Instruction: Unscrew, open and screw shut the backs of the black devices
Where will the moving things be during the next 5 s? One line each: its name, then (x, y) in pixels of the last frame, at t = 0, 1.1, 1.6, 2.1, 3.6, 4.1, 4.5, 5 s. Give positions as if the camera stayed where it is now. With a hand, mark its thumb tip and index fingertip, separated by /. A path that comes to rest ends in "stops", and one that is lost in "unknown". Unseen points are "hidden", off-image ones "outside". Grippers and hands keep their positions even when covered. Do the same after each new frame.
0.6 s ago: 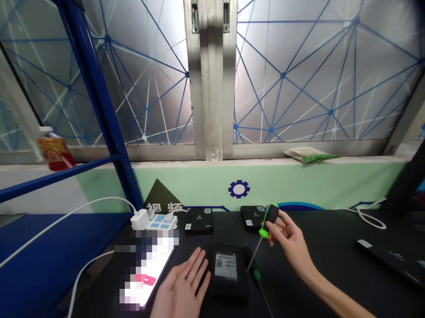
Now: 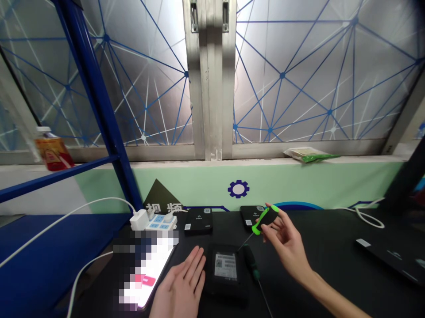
lime green and black screwdriver: (257, 229) (241, 232) stops
right hand: (264, 226)/(267, 205) (238, 240)/(240, 245) (236, 243)/(238, 246) (236, 243)/(238, 248) (236, 244)/(239, 246) stops

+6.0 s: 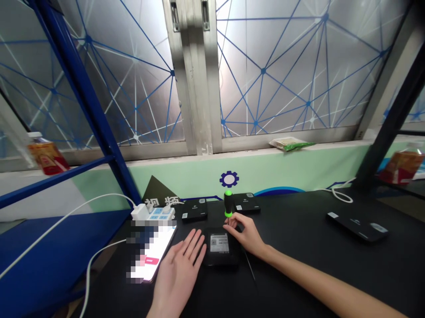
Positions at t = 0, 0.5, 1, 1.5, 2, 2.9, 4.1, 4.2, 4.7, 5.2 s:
lime green and black screwdriver: (228, 213) (229, 212) (228, 212) (228, 213) (229, 215) (234, 213) (233, 235) (232, 237) (229, 221) (227, 220)
right hand: (225, 225)/(228, 227) (228, 223)/(225, 224) (229, 222)/(226, 224) (226, 224)/(229, 225) (226, 225)/(228, 228) (233, 221)/(229, 223) (233, 243)/(232, 255) (231, 245)/(231, 256) (228, 233)/(228, 239) (227, 234)/(226, 239)

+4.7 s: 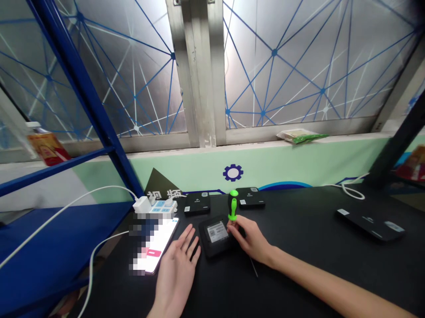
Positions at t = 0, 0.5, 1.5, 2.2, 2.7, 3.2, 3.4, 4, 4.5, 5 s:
black device with large white label: (217, 236) (217, 238) (222, 247) stops
right hand: (231, 228)/(231, 233) (230, 228)/(229, 233) (228, 223)/(230, 227) (228, 225)/(228, 226) (230, 223)/(231, 228) (228, 224)/(230, 224) stops

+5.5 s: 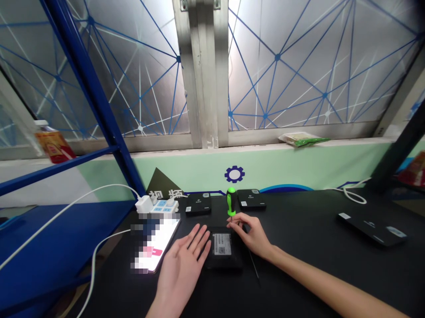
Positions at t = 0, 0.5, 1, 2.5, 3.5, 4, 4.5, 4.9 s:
left hand: (190, 236)/(197, 225) (191, 236)/(197, 226) (190, 236)/(196, 226) (182, 235)/(195, 226) (184, 235)/(194, 227) (185, 236)/(194, 227) stops

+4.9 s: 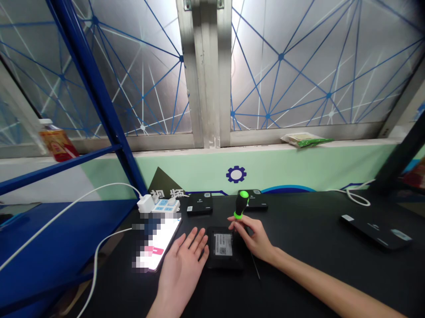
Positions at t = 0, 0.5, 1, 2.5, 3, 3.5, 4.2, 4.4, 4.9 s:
lime green and black screwdriver: (238, 215) (245, 213) (245, 227) (235, 215) stops
black device with large white label: (224, 248) (224, 248) (224, 248) (220, 238) (223, 244) stops
left hand: (189, 236)/(195, 227) (189, 236)/(195, 227) (188, 237)/(193, 228) (185, 239)/(188, 231) (190, 237)/(189, 233) stops
right hand: (236, 224)/(230, 223) (240, 223)/(233, 223) (240, 239)/(234, 251) (233, 230)/(230, 234) (233, 227)/(228, 232) (231, 227)/(238, 229) (232, 228)/(235, 232) (233, 227)/(233, 232) (230, 229)/(235, 229)

